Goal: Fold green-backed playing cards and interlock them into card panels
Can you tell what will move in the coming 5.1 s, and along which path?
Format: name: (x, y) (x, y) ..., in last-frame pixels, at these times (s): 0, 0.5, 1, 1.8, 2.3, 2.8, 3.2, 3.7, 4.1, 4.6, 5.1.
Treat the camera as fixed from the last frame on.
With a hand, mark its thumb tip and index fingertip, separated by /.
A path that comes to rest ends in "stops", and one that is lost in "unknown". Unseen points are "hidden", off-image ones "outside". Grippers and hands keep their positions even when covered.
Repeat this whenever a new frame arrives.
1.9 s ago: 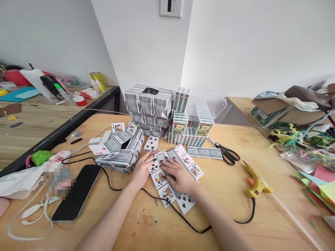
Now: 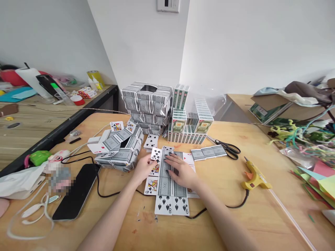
left hand: (158, 162)/(160, 158) (160, 163)/(159, 149) (162, 166)/(165, 151) (160, 165)/(159, 152) (161, 167)/(162, 155) (163, 170)/(169, 156) (171, 175)/(174, 154) (156, 165)/(159, 151) (161, 169)/(165, 154) stops
right hand: (170, 172)/(164, 161) (165, 171)/(164, 156) (165, 170)/(164, 156) (166, 170)/(169, 152) (165, 171)/(167, 156) stops

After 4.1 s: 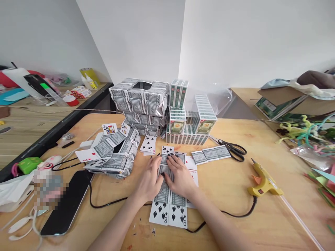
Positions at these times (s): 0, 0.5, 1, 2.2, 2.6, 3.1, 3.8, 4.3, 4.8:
interlocked playing card panel: (170, 185) (170, 185) (170, 184) (173, 180) (174, 179) (175, 180) (175, 180) (177, 176) (176, 173)
left hand: (160, 175)/(163, 158) (161, 176)/(164, 157) (160, 177)/(163, 158) (155, 173)/(158, 162) (157, 175)/(160, 162) (163, 183)/(170, 168) (160, 181)/(167, 170) (158, 185)/(169, 173) (154, 174)/(151, 161)
right hand: (166, 175)/(166, 160) (164, 176)/(166, 159) (164, 175)/(165, 159) (171, 172)/(164, 171) (170, 178)/(164, 170) (171, 178)/(164, 174) (172, 180)/(167, 168) (171, 171)/(168, 164) (172, 168)/(168, 167)

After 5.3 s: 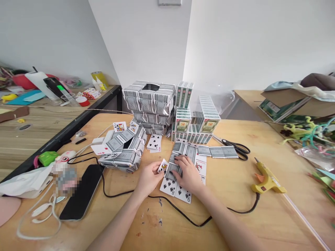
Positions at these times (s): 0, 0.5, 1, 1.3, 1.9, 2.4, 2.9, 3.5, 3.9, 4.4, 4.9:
interlocked playing card panel: (182, 168) (182, 168) (182, 168) (182, 169) (183, 168) (183, 167) (183, 169) (183, 170) (182, 171) (179, 167) (179, 177)
left hand: (164, 173)/(167, 163) (165, 177)/(171, 167) (171, 183)/(176, 173) (173, 188)/(181, 173) (164, 170)/(165, 170) (170, 166)/(171, 170) (170, 165)/(164, 174) (170, 164)/(167, 172) (163, 167)/(171, 164) (159, 160)/(158, 157) (161, 166)/(162, 163)
right hand: (174, 172)/(173, 163) (173, 171)/(173, 162) (179, 175)/(173, 160) (177, 175)/(170, 162) (174, 174)/(170, 162) (178, 170)/(172, 162) (176, 173)/(170, 164) (183, 171)/(179, 169) (180, 177)/(171, 166) (177, 177)/(171, 164) (174, 179)/(166, 170)

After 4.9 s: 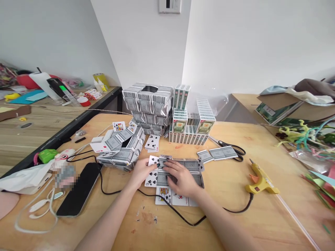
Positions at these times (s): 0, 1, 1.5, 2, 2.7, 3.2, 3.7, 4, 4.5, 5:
interlocked playing card panel: (175, 176) (179, 175) (179, 176) (181, 176) (181, 177) (181, 177) (182, 177) (182, 177) (182, 173) (182, 167)
left hand: (158, 166)/(159, 163) (161, 168)/(165, 158) (163, 170)/(167, 160) (163, 169)/(169, 161) (166, 174)/(169, 163) (166, 177)/(171, 164) (166, 178)/(172, 167) (163, 179)/(170, 172) (164, 175)/(169, 161) (162, 167)/(160, 157)
right hand: (169, 179)/(163, 169) (168, 175)/(167, 156) (168, 176)/(166, 158) (175, 169)/(171, 166) (172, 171)/(167, 164) (172, 169)/(169, 166) (171, 169)/(168, 164) (171, 169)/(167, 163) (174, 170)/(169, 167) (176, 168)/(170, 160)

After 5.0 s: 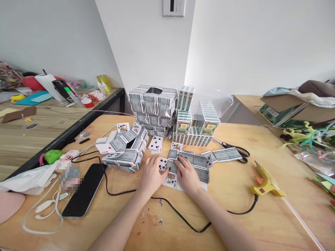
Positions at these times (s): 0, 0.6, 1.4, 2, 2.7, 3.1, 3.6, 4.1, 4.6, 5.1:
left hand: (166, 168)/(164, 158) (164, 166)/(160, 156) (168, 174)/(171, 161) (172, 180)/(175, 165) (171, 179)/(173, 167) (161, 161)/(161, 159) (167, 165)/(169, 166) (168, 164)/(165, 172) (168, 167)/(169, 171) (171, 167)/(171, 161)
right hand: (180, 169)/(174, 161) (176, 170)/(171, 163) (175, 171)/(171, 162) (177, 173)/(173, 159) (173, 173)/(170, 164) (174, 170)/(171, 160) (173, 171)/(167, 162) (174, 172)/(168, 164) (173, 171)/(169, 162) (180, 172)/(178, 154)

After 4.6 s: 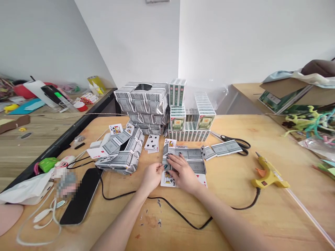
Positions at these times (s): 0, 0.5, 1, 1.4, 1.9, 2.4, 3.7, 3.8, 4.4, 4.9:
interlocked playing card panel: (184, 164) (184, 163) (181, 163) (176, 183) (177, 177) (172, 179) (173, 175) stops
left hand: (165, 167)/(166, 170) (167, 166)/(168, 160) (160, 165)/(163, 158) (158, 165)/(157, 170) (160, 163)/(162, 157) (154, 161)/(157, 156) (159, 163)/(159, 148) (159, 163)/(159, 148) (163, 164)/(164, 154) (167, 167)/(173, 158)
right hand: (170, 171)/(165, 161) (177, 170)/(174, 153) (179, 169)/(171, 161) (186, 163)/(177, 161) (173, 177)/(163, 169) (179, 166)/(172, 163) (180, 163)/(176, 150) (181, 162)/(177, 150) (173, 167)/(168, 158) (175, 168)/(172, 153)

